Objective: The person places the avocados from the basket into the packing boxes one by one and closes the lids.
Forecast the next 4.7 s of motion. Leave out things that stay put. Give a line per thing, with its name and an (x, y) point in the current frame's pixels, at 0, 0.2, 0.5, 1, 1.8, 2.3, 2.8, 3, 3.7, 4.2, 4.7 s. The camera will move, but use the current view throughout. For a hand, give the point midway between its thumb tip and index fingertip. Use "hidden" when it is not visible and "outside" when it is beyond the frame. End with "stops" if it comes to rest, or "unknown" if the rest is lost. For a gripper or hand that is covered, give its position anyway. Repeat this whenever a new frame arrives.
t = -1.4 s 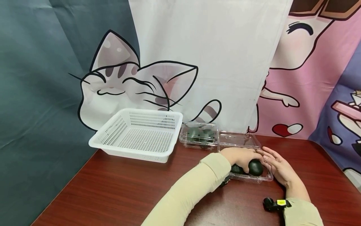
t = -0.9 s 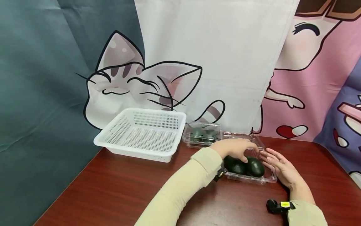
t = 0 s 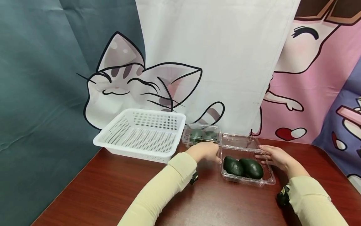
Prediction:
clear plastic clamshell box: (246, 161) (246, 161) (247, 159) (249, 154) (250, 158) (250, 164) (251, 166) (251, 166) (250, 166) (250, 163) hidden
left hand: (217, 163) (218, 164) (220, 164) (220, 151) (224, 133) (232, 143) (235, 157) (235, 159) (236, 161) (236, 158) unknown
right hand: (260, 147) (262, 147) (264, 146) (266, 144) (272, 144) (276, 154) (280, 174) (280, 180) (281, 185) (278, 182) unknown

